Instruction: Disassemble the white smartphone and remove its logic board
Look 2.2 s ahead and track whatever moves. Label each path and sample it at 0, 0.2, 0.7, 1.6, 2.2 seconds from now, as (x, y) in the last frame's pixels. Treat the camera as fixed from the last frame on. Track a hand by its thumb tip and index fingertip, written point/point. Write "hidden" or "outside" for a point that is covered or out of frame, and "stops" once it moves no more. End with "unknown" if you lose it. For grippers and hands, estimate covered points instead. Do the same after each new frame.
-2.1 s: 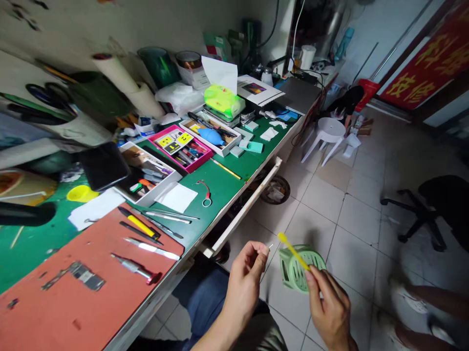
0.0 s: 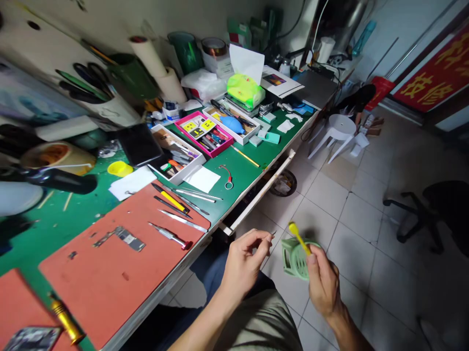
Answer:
yellow toothbrush: (302, 243) (294, 246) (298, 248) (288, 268) outside
tiny metal phone part: (273, 235) (273, 234) (280, 240) (269, 258) (107, 344)
left hand: (271, 237)/(273, 245) (271, 237)/(274, 245) (277, 245)/(281, 251) (264, 263)/(268, 267) outside
right hand: (308, 255)/(299, 248) (306, 261)/(298, 256) (310, 265)/(301, 260) (280, 263)/(276, 255) (111, 345)/(128, 331)

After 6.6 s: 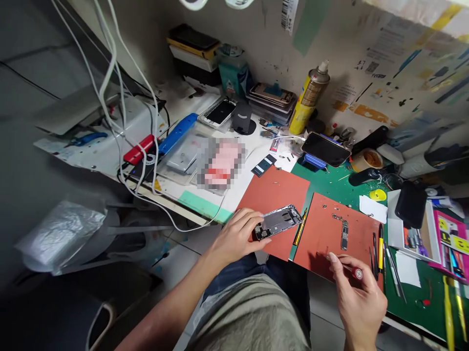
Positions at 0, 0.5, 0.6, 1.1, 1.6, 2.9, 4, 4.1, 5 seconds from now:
silver screwdriver with red cap: (346, 267) (294, 243) (290, 243) (290, 243) (290, 246) (281, 241) (281, 241) (281, 241) (285, 244)
left hand: (268, 237)/(266, 223) (270, 244)/(267, 226) (271, 245)/(267, 227) (270, 244)/(266, 228) (270, 242)/(267, 227) (268, 241)/(265, 229) (267, 242)/(262, 228) (267, 242)/(263, 228) (271, 246)/(263, 228)
right hand: (332, 259)/(341, 262) (287, 244)/(294, 238) (285, 243)/(292, 238) (284, 242)/(292, 237) (285, 240)/(290, 236) (277, 240)/(277, 240) (277, 243)/(278, 240) (277, 243)/(278, 240) (280, 244)/(282, 244)

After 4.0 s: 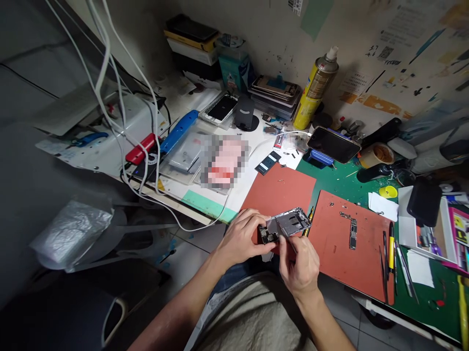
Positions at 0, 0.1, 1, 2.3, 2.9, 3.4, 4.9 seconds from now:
silver screwdriver with red cap: (287, 240) (288, 240) (291, 242) (291, 242) (295, 244) (308, 239) (324, 240)
left hand: (273, 242)/(268, 228) (273, 242)/(269, 228) (277, 246)/(269, 228) (276, 245)/(269, 227) (276, 246)/(271, 227) (273, 236)/(280, 225) (279, 195)/(282, 192)
right hand: (283, 242)/(285, 240) (284, 242)/(285, 241) (287, 243)/(290, 244) (287, 242)/(290, 243) (291, 244)/(294, 245) (314, 238)/(318, 242) (327, 240)/(331, 244)

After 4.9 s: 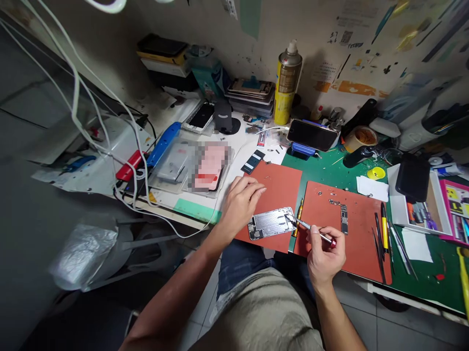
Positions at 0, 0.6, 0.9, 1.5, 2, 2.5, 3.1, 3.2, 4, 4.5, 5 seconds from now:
silver screwdriver with red cap: (311, 229) (290, 240) (298, 242) (291, 243) (287, 241) (282, 235) (280, 232) (277, 233) stops
left hand: (262, 191)/(266, 188) (259, 239)/(255, 225) (257, 238)/(253, 230) (256, 240)/(251, 236) (257, 239)/(251, 232) (259, 235)/(250, 227) (259, 235)/(250, 227) (258, 235)/(251, 226) (258, 238)/(249, 231) stops
right hand: (314, 229)/(320, 233) (288, 243)/(295, 245) (295, 243)/(304, 247) (289, 246)/(295, 249) (285, 245)/(291, 245) (279, 235)/(281, 234) (278, 234)/(279, 233) (275, 235)/(275, 234) (273, 235)/(271, 236) (272, 234)/(271, 234) (273, 233)/(272, 232)

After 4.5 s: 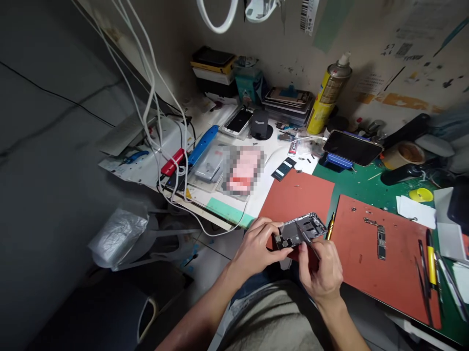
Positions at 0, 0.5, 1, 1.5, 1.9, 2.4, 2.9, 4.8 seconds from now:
silver screwdriver with red cap: (309, 243) (308, 243) (311, 243) (313, 245) (331, 245) (339, 250) (347, 255) (357, 257)
left hand: (287, 247)/(280, 240) (286, 244)/(281, 237) (287, 244)/(281, 237) (288, 245)/(283, 237) (289, 242)/(293, 227) (305, 226)/(308, 230) (312, 186)/(309, 189) (239, 317)/(234, 322)
right hand: (304, 246)/(306, 246) (306, 245)/(308, 244) (307, 245)/(310, 243) (311, 246)/(315, 245) (335, 241)/(340, 246) (348, 248)/(349, 251) (354, 251)/(358, 256) (247, 319)/(245, 308)

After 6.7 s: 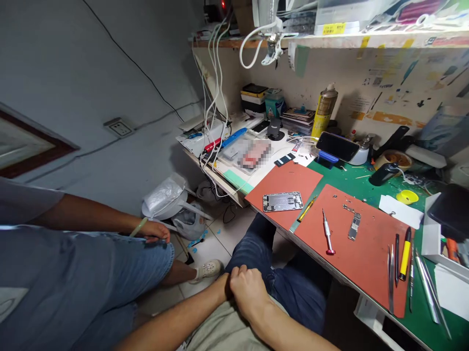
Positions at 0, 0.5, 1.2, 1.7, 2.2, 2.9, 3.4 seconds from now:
small flat whitish packet: hidden hidden (222, 277) (164, 247) (121, 225) hidden hidden
right hand: (236, 278)/(232, 278) (244, 261)/(244, 262) (244, 268)/(239, 256) (247, 261)/(238, 255) (241, 262)/(236, 252) (321, 228)/(328, 232) (324, 227)/(328, 231)

